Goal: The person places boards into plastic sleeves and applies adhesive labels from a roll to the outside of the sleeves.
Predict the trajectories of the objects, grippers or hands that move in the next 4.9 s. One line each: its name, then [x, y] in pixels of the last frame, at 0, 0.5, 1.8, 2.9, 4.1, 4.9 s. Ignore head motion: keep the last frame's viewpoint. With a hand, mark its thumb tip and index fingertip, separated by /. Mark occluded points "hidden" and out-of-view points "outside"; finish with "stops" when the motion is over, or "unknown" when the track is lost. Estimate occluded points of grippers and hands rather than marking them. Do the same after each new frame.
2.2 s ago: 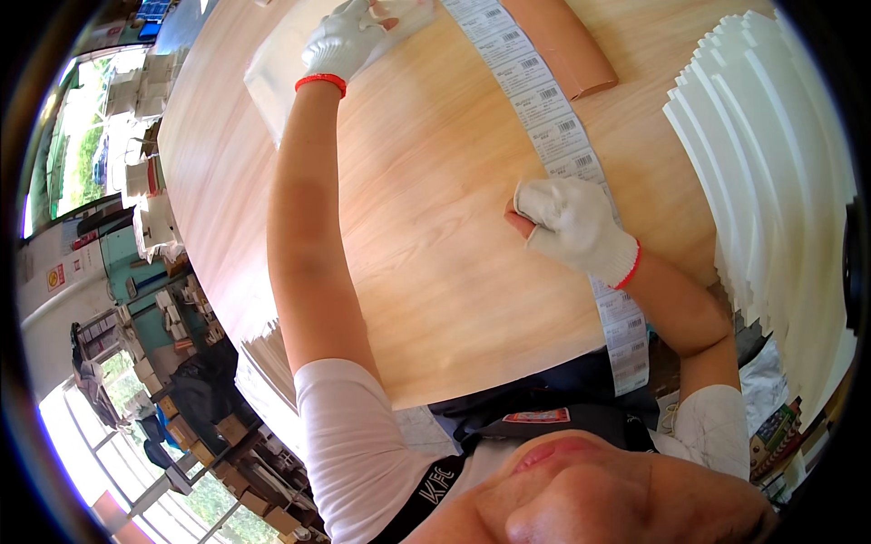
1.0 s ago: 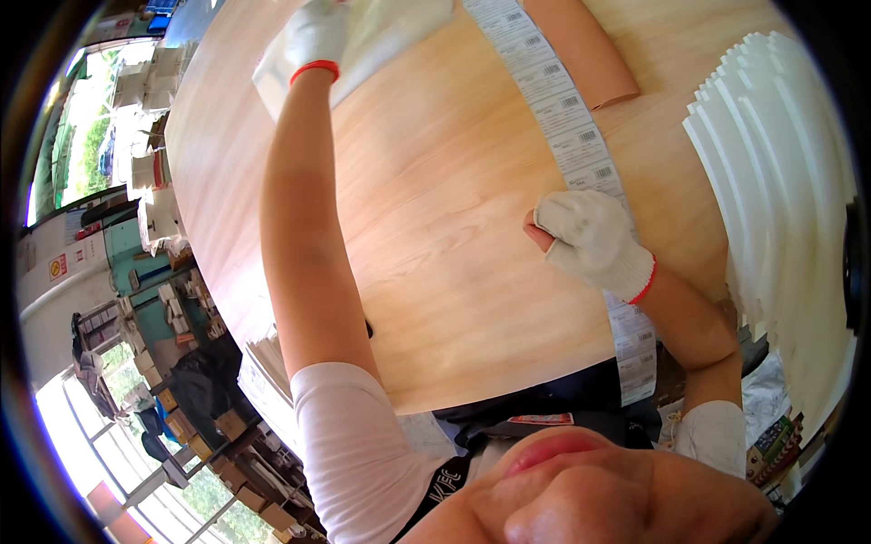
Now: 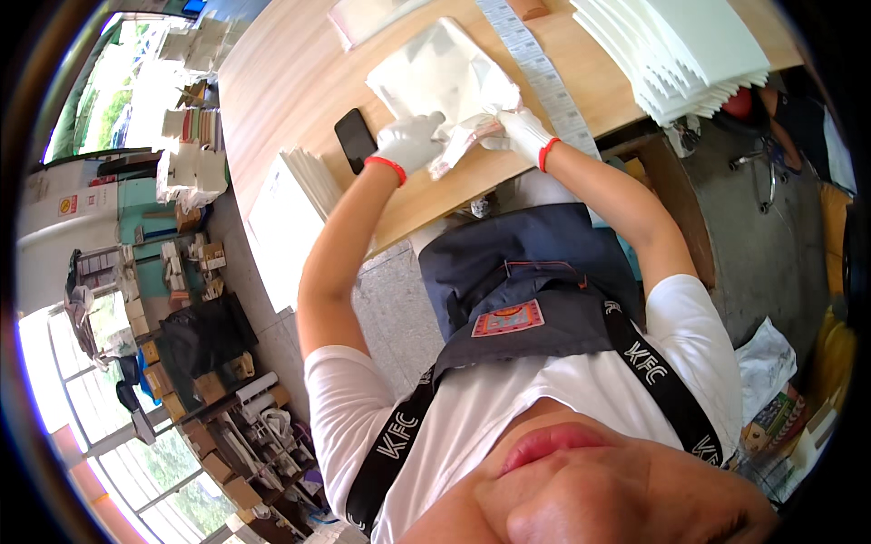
stack of clear plastic sleeves: [438, 82] [459, 95] [443, 86] stops
white board: hidden hidden [544, 172] [505, 181] [459, 142] [449, 146]
clear plastic sleeve: hidden hidden [447, 93] [455, 125] [463, 147] [453, 151]
left hand: [437, 142]/[437, 125] [445, 156]/[446, 140] [441, 158]/[445, 140] [491, 208]/[485, 198] [496, 222]/[496, 208] [454, 228]/[464, 230]
right hand: [491, 114]/[486, 110] [726, 96]/[709, 90] [609, 176]/[599, 163] [557, 211]/[553, 205] [515, 203]/[502, 196] [464, 232]/[467, 223]

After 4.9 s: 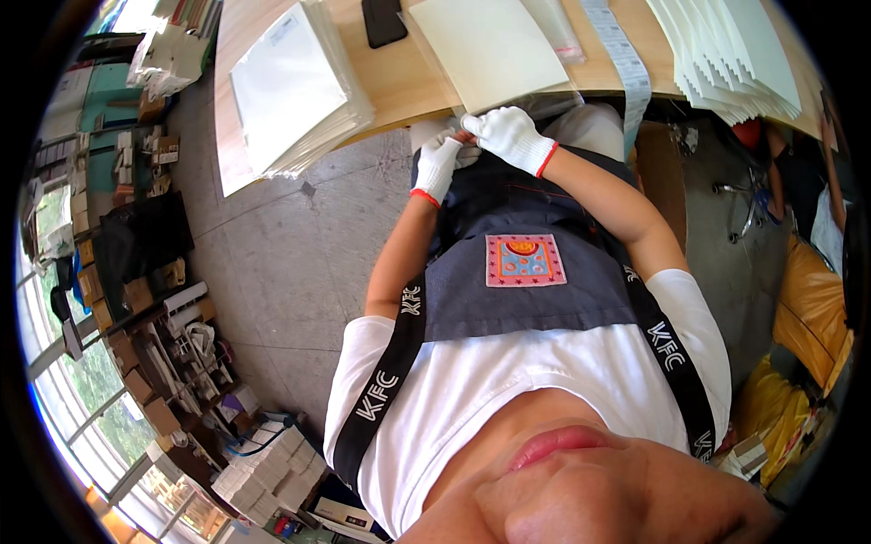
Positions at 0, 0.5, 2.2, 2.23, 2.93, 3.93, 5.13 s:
white board: [487, 48] [486, 49] [481, 61] [483, 62] [484, 65] [481, 61] [286, 87]
clear plastic sleeve: [490, 54] [488, 57] [479, 61] [481, 62] [484, 65] [481, 61] [286, 87]
long strip of barcode labels: [622, 54] [622, 54] [622, 54] [622, 54] [604, 69] [593, 12] [593, 12]
small barcode label: hidden hidden hidden hidden [638, 148] [287, 28] [287, 28]
left hand: [461, 131]/[469, 138] [448, 98]/[430, 76] [437, 119]/[439, 116] [438, 121]/[440, 115] [597, 137]/[597, 142] [453, 127]/[456, 130] [395, 141]/[392, 122]
right hand: [473, 137]/[478, 129] [667, 201]/[670, 204] [562, 90]/[572, 87] [569, 92]/[579, 90] [634, 157]/[637, 148] [528, 14]/[532, 14] [723, 82]/[710, 69]

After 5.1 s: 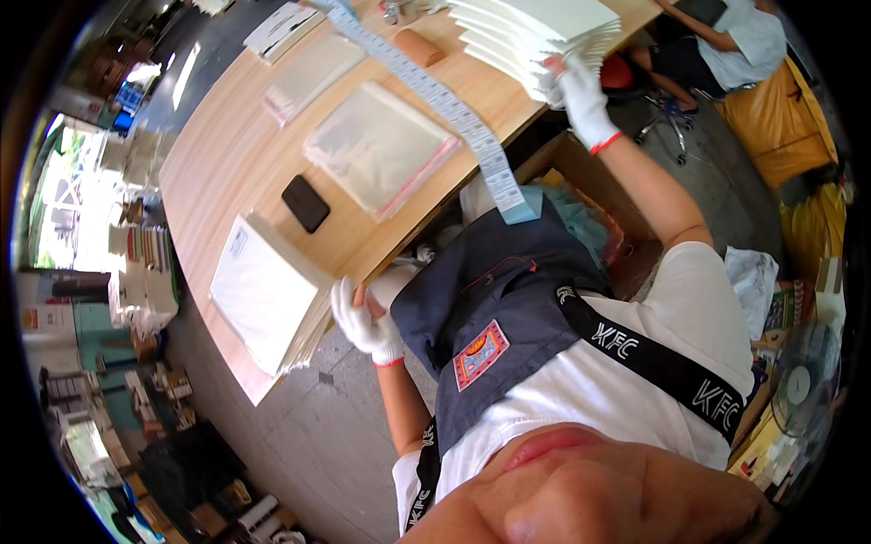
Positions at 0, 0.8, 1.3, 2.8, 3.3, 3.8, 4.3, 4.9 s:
white board: hidden [568, 10] [483, 176] [443, 185] [409, 159] [413, 167] [412, 170] [405, 185]
clear plastic sleeve: hidden [381, 143] [376, 142] [407, 167] [409, 166] [415, 173] [414, 177] [404, 188]
left hand: [365, 297]/[355, 284] [384, 201]/[381, 186] [380, 203]/[382, 190] [457, 237]/[461, 233] [429, 237]/[436, 238] [420, 248]/[428, 248] [408, 262]/[407, 257] [410, 254]/[408, 251]
right hand: [553, 69]/[539, 69] [600, 11]/[588, 8] [539, 176]/[523, 168] [487, 212]/[483, 213] [452, 211]/[436, 199] [432, 246]/[433, 236] [595, 176]/[602, 169] [476, 185]/[476, 178]

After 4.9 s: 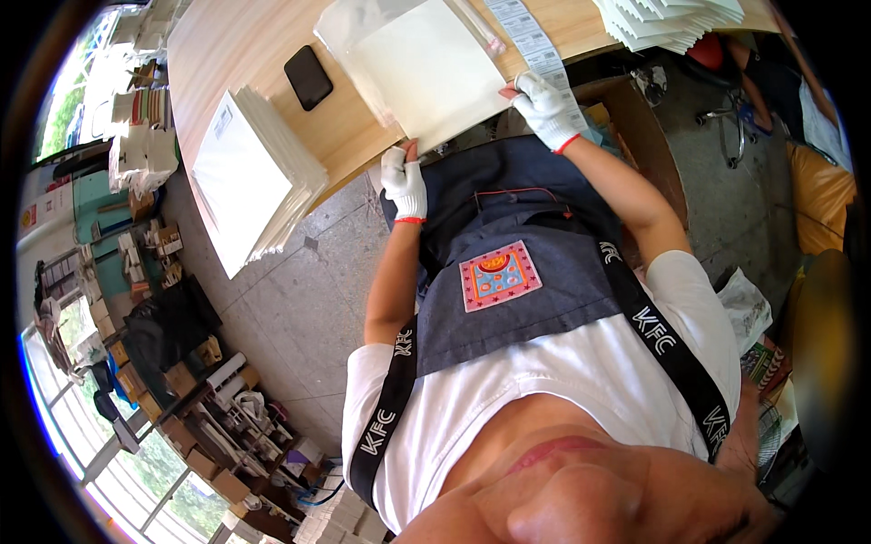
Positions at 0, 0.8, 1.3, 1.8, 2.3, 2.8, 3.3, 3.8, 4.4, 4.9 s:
white board: [429, 75] [431, 75] [431, 75] [431, 75] [431, 76] [278, 131] [242, 178] stops
white board: hidden hidden hidden hidden hidden hidden hidden outside [566, 13] [497, 98]
clear plastic sleeve: [426, 78] [429, 76] [429, 76] [429, 76] [429, 77] [278, 130] [242, 178] stops
long strip of barcode labels: [533, 48] [474, 10] [465, 4] [476, 5] [507, 72] stops
small barcode label: hidden [575, 126] [571, 125] [494, 61] [434, 20] [264, 51] [224, 116] stops
left hand: [416, 150]/[415, 146] [555, 116]/[563, 118] [554, 109]/[555, 109] [538, 136]/[542, 133] [423, 147]/[426, 149] [281, 226]/[276, 214] [274, 265]/[267, 257] [398, 156]/[393, 138] [399, 98]/[392, 84] [384, 96]/[389, 84]
right hand: [513, 96]/[514, 89] [589, 129]/[586, 115] [578, 127]/[581, 115] [507, 47]/[506, 46] [443, 6]/outside [377, 124]/[377, 131] [445, 51]/[435, 65] [714, 2]/outside [664, 34]/[645, 16] [565, 128]/[555, 123]

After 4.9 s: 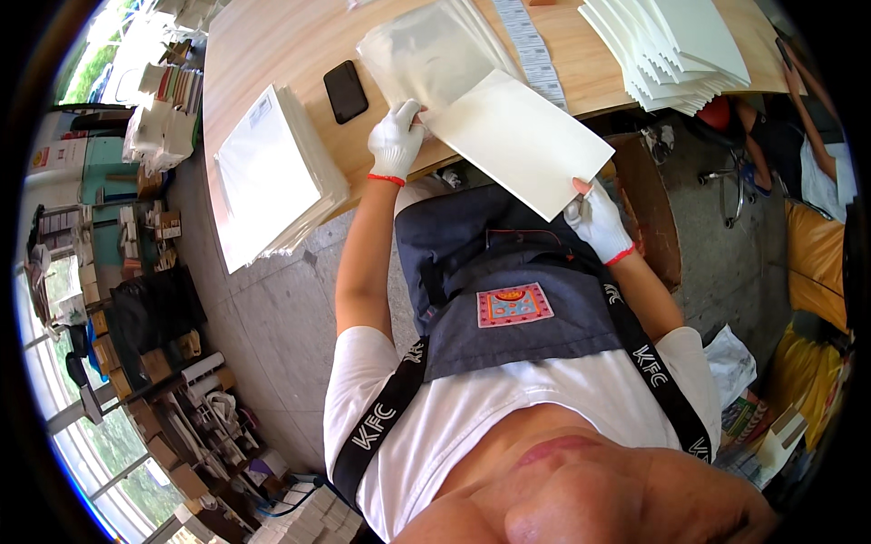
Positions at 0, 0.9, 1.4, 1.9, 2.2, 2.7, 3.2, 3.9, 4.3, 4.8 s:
white board: [520, 143] [477, 108] [460, 107] [456, 113] [452, 116] [448, 116] [448, 121] [448, 121] [444, 119] [314, 128]
clear plastic sleeve: [435, 65] [465, 99] [460, 113] [458, 120] [453, 124] [446, 119] [445, 123] [445, 123] [442, 120] [315, 128]
small barcode label: hidden hidden hidden hidden hidden hidden hidden [492, 102] [447, 69] [316, 50]
left hand: [413, 125]/[420, 113] [477, 189]/[484, 185] [442, 187]/[449, 189] [431, 192]/[440, 196] [424, 184]/[435, 185] [433, 196]/[429, 195] [459, 194]/[458, 183] [519, 187]/[523, 186] [424, 188]/[425, 188] [283, 226]/[282, 208]
right hand: [577, 177]/[568, 172] [520, 165]/[513, 157] [462, 184]/[463, 177] [626, 129]/[620, 128] [632, 191]/[643, 194] [525, 151]/[520, 140] [579, 142]/[590, 128] [498, 88]/[500, 86] [454, 49]/[464, 39] [401, 140]/[399, 148]

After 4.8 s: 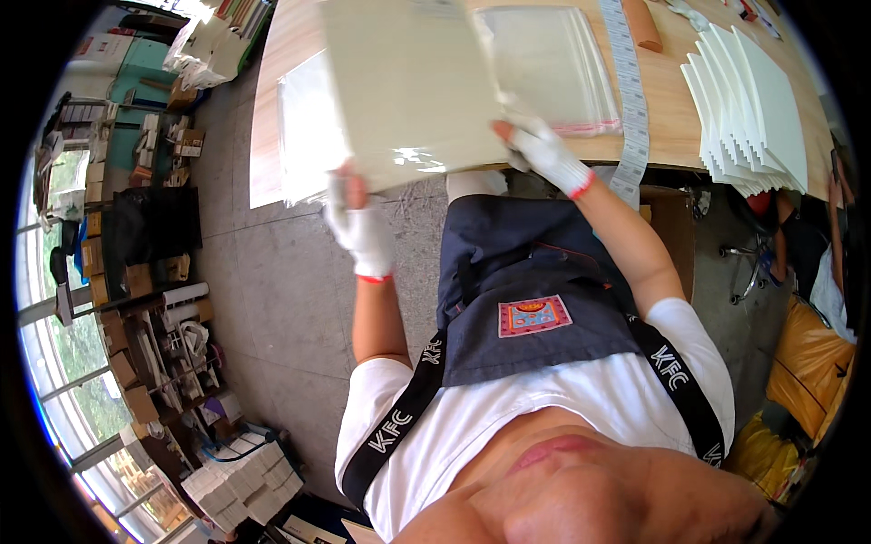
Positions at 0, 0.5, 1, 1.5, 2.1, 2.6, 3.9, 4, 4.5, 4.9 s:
white board: [411, 84] [331, 116] stops
white board: hidden hidden [783, 143] [799, 134] [590, 167] [591, 162] [553, 121] [545, 120] [549, 117] [539, 124]
clear plastic sleeve: [411, 84] [331, 116] stops
clear plastic sleeve: hidden hidden hidden [538, 68] [531, 69] [541, 83] [549, 127] [544, 126] [548, 123] [535, 127]
small barcode label: [433, 7] [343, 49] stops
left hand: [348, 177]/[350, 157] [288, 217]/[283, 206] [441, 197]/[438, 181] [516, 127]/[517, 114] [491, 116]/[499, 105] [525, 137]/[504, 115] [505, 187]/[510, 193] [505, 187]/[508, 194] [511, 184]/[521, 179] [492, 192]/[492, 193]
right hand: [496, 129]/[487, 135] [530, 107]/[510, 117] [785, 166]/[766, 152] [803, 159]/[799, 148] [641, 207]/[631, 190] [632, 210]/[628, 193] [554, 192]/[554, 189] [569, 190]/[566, 189] [631, 203]/[632, 173] [600, 177]/[604, 174]

